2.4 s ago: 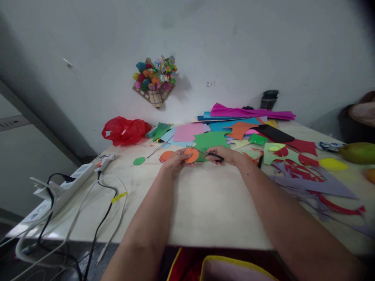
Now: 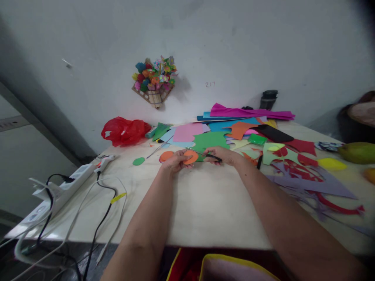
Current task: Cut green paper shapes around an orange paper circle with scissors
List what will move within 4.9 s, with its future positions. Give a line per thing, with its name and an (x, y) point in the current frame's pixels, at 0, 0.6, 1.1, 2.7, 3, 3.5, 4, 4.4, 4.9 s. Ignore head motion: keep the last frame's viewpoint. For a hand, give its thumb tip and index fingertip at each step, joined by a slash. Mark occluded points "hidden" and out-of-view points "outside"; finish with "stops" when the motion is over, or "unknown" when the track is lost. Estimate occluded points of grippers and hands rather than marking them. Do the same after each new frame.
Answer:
black-handled scissors: (207, 155) (207, 155) (210, 149) (210, 151) (220, 143) (230, 149) (232, 150) stops
orange paper circle: (191, 157) (191, 157) (188, 153) (159, 147) (167, 144) (185, 152) (189, 150) (191, 151) (193, 151)
small green paper scrap: (200, 158) (201, 158) (204, 151) (204, 151) (204, 151) (204, 151) (203, 153) (201, 156) (201, 156)
left hand: (193, 158)/(191, 155) (193, 158)/(192, 158) (190, 149)/(189, 151) (154, 141)/(155, 142) (164, 137)/(165, 141) (184, 145)/(183, 148) (186, 145)/(187, 145) (187, 147)/(190, 146) (189, 147)/(191, 146)
right hand: (201, 162)/(202, 158) (201, 161)/(203, 157) (206, 149)/(209, 153) (206, 152)/(210, 154) (216, 145)/(220, 144) (231, 151)/(233, 147) (202, 158)/(202, 148) (201, 157)/(199, 157) (201, 156)/(199, 158)

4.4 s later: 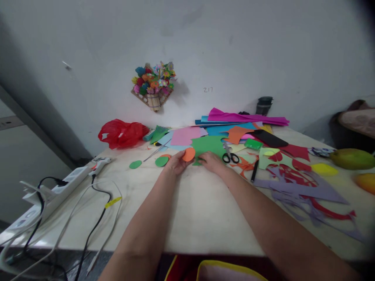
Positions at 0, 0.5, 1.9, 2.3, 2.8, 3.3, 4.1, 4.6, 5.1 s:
large green paper sheet: (209, 146) (209, 146) (209, 146) (209, 146) (209, 146) (208, 150) (204, 151) (203, 145) (198, 140)
left hand: (185, 151)/(188, 150) (186, 151)/(189, 150) (185, 151)/(189, 148) (185, 151)/(189, 149) (182, 150)/(185, 147) (185, 152)/(186, 151) (191, 155)/(190, 156) (194, 152)/(190, 155) (195, 149)/(191, 152)
right hand: (198, 161)/(197, 161) (198, 160)/(197, 162) (199, 159)/(196, 159) (208, 152)/(207, 154) (228, 147)/(226, 144) (215, 156)/(220, 152) (217, 154)/(219, 146) (215, 144)/(216, 145) (212, 144)/(215, 145)

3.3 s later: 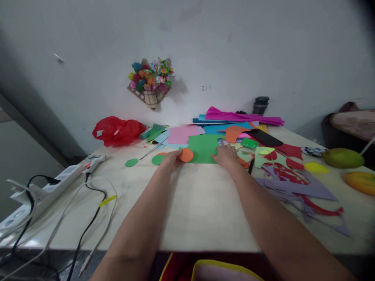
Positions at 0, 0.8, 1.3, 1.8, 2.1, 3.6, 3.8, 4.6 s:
orange paper circle: (186, 155) (190, 159) (189, 159) (192, 157) (191, 157) (196, 151) (195, 152) (194, 153)
large green paper sheet: (204, 148) (201, 149) (200, 143) (195, 138) (193, 138) (196, 134) (194, 135) (192, 136)
left hand: (182, 151)/(183, 149) (188, 153)/(186, 154) (191, 151)/(186, 153) (192, 148)/(188, 151) (192, 148)/(189, 151) (182, 141)/(184, 151) (194, 147)/(192, 153) (193, 148)/(190, 152)
right hand: (211, 154)/(217, 151) (214, 152)/(216, 145) (212, 143)/(213, 144) (209, 143)/(212, 143) (207, 143)/(210, 144) (197, 150)/(203, 148) (196, 150)/(200, 148) (195, 150)/(199, 149)

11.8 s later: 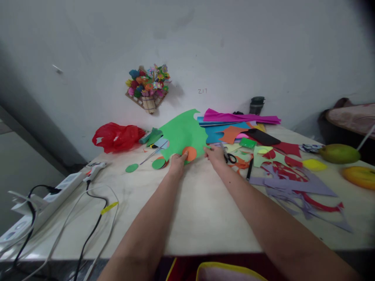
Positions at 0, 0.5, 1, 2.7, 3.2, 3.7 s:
black-handled scissors: (228, 156) (224, 155) (225, 151) (184, 159) stops
large green paper sheet: (183, 136) (177, 137) (174, 136) hidden hidden hidden
right hand: (204, 147)/(202, 150) (222, 154)/(224, 151) (227, 153)/(226, 150) (177, 155)/(183, 162) stops

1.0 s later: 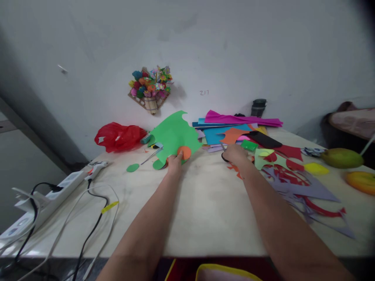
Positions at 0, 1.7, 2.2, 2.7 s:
black-handled scissors: (226, 153) (185, 160) stops
right hand: (228, 155)/(227, 152) (179, 155)/(184, 163) stops

